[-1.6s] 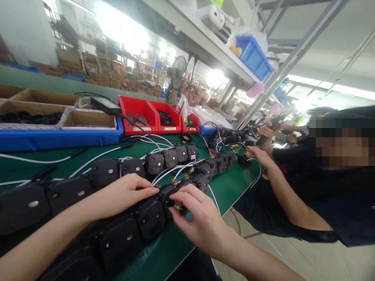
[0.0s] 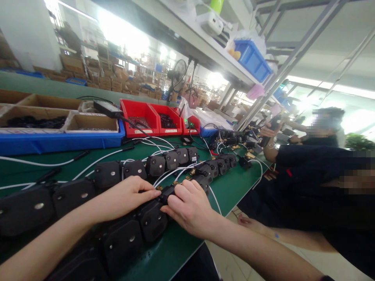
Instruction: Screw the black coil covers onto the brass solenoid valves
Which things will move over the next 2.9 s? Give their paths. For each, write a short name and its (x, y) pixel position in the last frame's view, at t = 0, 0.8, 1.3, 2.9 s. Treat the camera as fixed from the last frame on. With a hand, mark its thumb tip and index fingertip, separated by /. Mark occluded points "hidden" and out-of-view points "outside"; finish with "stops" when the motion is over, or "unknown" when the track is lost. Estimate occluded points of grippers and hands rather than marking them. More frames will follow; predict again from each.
black solenoid valve with brass fitting and white cable: (168, 196) (168, 196) (169, 198) (170, 207)
left hand: (164, 193)/(152, 209) (163, 192)/(154, 209) (164, 193)/(153, 209) (151, 155)/(147, 187)
right hand: (160, 208)/(174, 207) (161, 209)/(169, 212) (170, 215)/(169, 211) (158, 185)/(153, 179)

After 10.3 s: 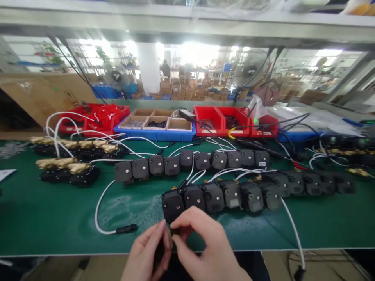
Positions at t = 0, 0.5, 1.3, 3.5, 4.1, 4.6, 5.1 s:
left hand: (167, 224)/(165, 241) (164, 206)/(165, 195) (166, 204)/(166, 196) unknown
right hand: (180, 236)/(171, 234) (170, 208)/(162, 209) (166, 210)/(165, 213) (203, 222)/(197, 221) (196, 198)/(192, 198) (192, 200)/(191, 200) (193, 199)/(192, 202)

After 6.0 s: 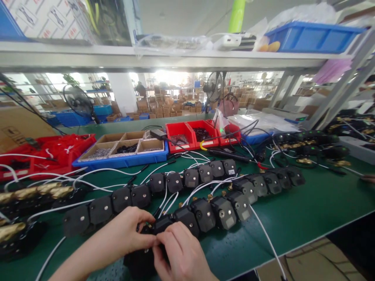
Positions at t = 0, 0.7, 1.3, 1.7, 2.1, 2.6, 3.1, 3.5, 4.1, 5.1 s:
right hand: (163, 242)/(157, 250) (165, 243)/(157, 246) (161, 242)/(158, 253) (163, 242)/(156, 250) (161, 244)/(155, 249) (162, 242)/(158, 247) (157, 241)/(159, 253) (160, 243)/(158, 251) (160, 242)/(158, 250) outside

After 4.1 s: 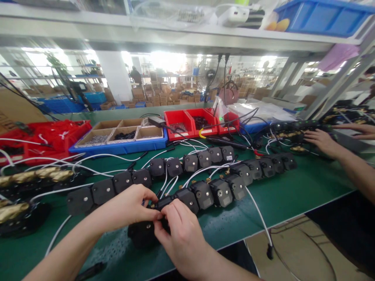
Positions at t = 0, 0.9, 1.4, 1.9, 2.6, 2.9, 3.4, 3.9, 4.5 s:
right hand: (162, 217)/(160, 223) (163, 269)/(175, 272) (181, 253)/(178, 258) (133, 229)/(133, 224) (60, 208)/(65, 209) (66, 207)/(71, 209) (65, 211)/(72, 206) (62, 213)/(72, 208) (60, 209)/(51, 205)

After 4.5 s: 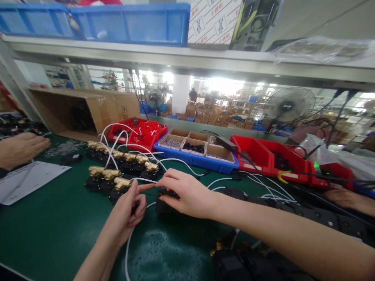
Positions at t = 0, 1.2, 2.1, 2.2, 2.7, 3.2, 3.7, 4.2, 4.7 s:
right hand: (160, 198)/(155, 191) (180, 197)/(178, 198) (178, 196)/(180, 194) (177, 195)/(180, 195) (176, 198)/(179, 194) (174, 199)/(178, 194) (174, 203)/(179, 196) (185, 182)/(185, 179) (205, 177)/(204, 176)

